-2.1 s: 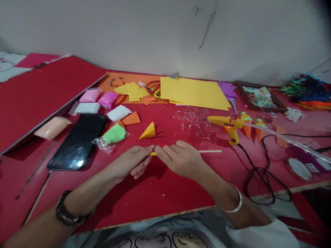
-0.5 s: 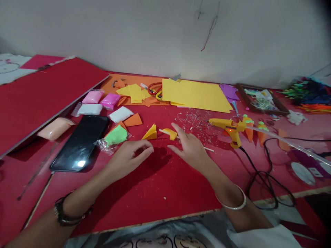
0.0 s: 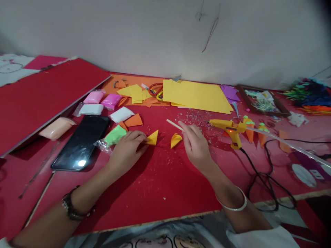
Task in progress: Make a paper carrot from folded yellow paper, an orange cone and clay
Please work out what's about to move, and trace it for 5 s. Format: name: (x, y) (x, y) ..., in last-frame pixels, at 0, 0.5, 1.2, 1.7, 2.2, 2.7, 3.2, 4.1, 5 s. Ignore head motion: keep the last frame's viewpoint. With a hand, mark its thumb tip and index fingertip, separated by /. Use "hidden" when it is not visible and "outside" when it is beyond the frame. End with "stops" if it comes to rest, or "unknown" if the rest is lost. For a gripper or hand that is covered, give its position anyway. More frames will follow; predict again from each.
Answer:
thin wooden stick: (180, 128) (170, 151) (174, 155) (174, 149) (173, 149) (167, 155) (166, 153) (170, 155) (169, 157)
folded yellow paper piece: (153, 138) (163, 148) (163, 146) (163, 143) (164, 148) (166, 154) (164, 149) (163, 154) (164, 155)
left hand: (147, 145)/(148, 143) (158, 157)/(158, 157) (157, 151)/(157, 160) (153, 149)/(156, 157) (158, 152)/(166, 148) (159, 158)/(166, 159) (159, 156)/(161, 164) (156, 153)/(151, 170) (158, 161)/(155, 164)
right hand: (186, 135)/(177, 121) (165, 153)/(160, 139) (168, 150)/(164, 148) (167, 148)/(166, 132) (164, 152)/(161, 148) (164, 156)/(160, 152) (166, 151)/(158, 151) (162, 159)/(160, 154) (163, 159)/(156, 158)

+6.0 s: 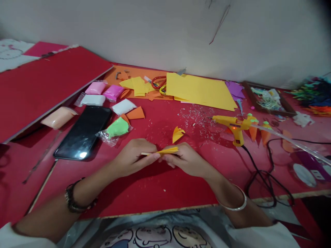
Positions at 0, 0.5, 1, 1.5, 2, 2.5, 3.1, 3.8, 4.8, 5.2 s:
thin wooden stick: (155, 153) (168, 155) (205, 155) (205, 155) (202, 150) (207, 152) (204, 150) (208, 149) (158, 118) (151, 102)
folded yellow paper piece: (168, 151) (165, 155) (162, 155) (166, 152) (166, 153) (158, 148) (162, 149) (157, 148) (152, 126) (152, 126)
left hand: (157, 154)/(155, 162) (156, 145)/(149, 163) (156, 141)/(150, 163) (160, 149)/(152, 160) (160, 149)/(154, 157) (156, 140)/(152, 161) (159, 145)/(148, 163) (156, 142)/(143, 158) (136, 122)/(142, 126) (133, 119)/(139, 123)
right hand: (162, 156)/(161, 165) (161, 157)/(157, 156) (167, 152)/(160, 147) (167, 153)/(159, 147) (165, 152)/(161, 149) (166, 153)/(161, 146) (165, 153)/(162, 149) (168, 151)/(161, 143) (170, 117)/(171, 123) (167, 102)/(158, 96)

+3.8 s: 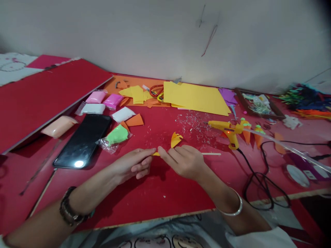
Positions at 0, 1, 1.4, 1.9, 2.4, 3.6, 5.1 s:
thin wooden stick: (205, 154) (157, 125) (151, 110) (165, 116) stops
folded yellow paper piece: (156, 154) (151, 132) (151, 132) (142, 140) (154, 142) (159, 153) (169, 150)
left hand: (155, 148)/(143, 164) (136, 129)/(142, 133) (133, 127)/(138, 130) (148, 142)/(145, 138) (152, 147)/(156, 144) (154, 160)/(165, 154) (154, 152)/(156, 148)
right hand: (167, 156)/(160, 149) (168, 124)/(169, 129) (165, 110)/(156, 104) (165, 132)/(159, 133) (162, 158)/(161, 150) (166, 156)/(163, 143) (177, 145)/(175, 144)

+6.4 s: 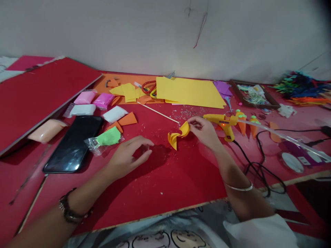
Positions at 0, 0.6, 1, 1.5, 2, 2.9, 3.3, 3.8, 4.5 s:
folded yellow paper piece: (173, 140) (172, 140) (169, 135) (163, 151) (163, 148) (156, 144) (159, 147) (151, 155) (153, 156)
left hand: (149, 151)/(152, 147) (150, 152)/(153, 148) (150, 151)/(153, 148) (154, 157)/(157, 144) (153, 154)/(154, 148) (153, 149)/(149, 145) (147, 145)/(150, 145) (146, 143)/(144, 144) (152, 156)/(151, 158)
right hand: (189, 125)/(187, 124) (178, 136)/(173, 132) (178, 134)/(175, 135) (168, 145)/(167, 147) (171, 142)/(172, 146) (164, 149)/(171, 155) (167, 147)/(172, 152) (162, 152)/(159, 142) (169, 143)/(164, 143)

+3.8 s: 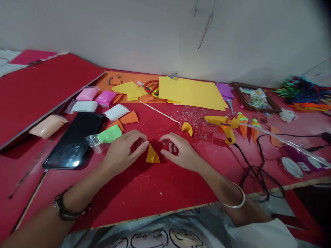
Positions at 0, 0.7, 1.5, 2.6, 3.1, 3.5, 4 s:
folded yellow paper piece: (152, 155) (154, 156) (158, 154) (167, 170) (167, 160) (168, 162) (167, 159)
left hand: (147, 142)/(145, 143) (152, 156)/(151, 158) (148, 154)/(150, 154) (158, 166)/(158, 166) (158, 161)/(160, 159) (156, 162)/(159, 161) (156, 161)/(156, 163)
right hand: (163, 152)/(160, 142) (170, 143)/(165, 143) (196, 156)/(191, 154) (174, 175)/(168, 164) (171, 164)/(167, 156) (170, 165)/(167, 157) (165, 168)/(166, 152)

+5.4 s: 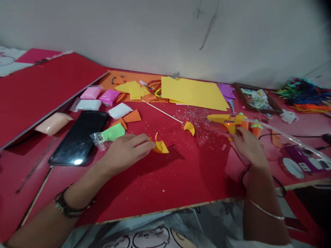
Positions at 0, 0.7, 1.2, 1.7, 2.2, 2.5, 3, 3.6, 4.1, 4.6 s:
folded yellow paper piece: (160, 146) (158, 146) (159, 150) (159, 149) (159, 150) (159, 150) (159, 151) (159, 152) stops
yellow hot glue gun: (229, 123) (233, 104) (192, 130) (188, 134) (185, 136) stops
right hand: (232, 133)/(232, 128) (223, 116)/(229, 114) (190, 141)/(197, 135) (192, 144)/(198, 141) (191, 145)/(192, 140) (191, 145)/(194, 142) (191, 145)/(193, 142) (191, 144)/(194, 142) stops

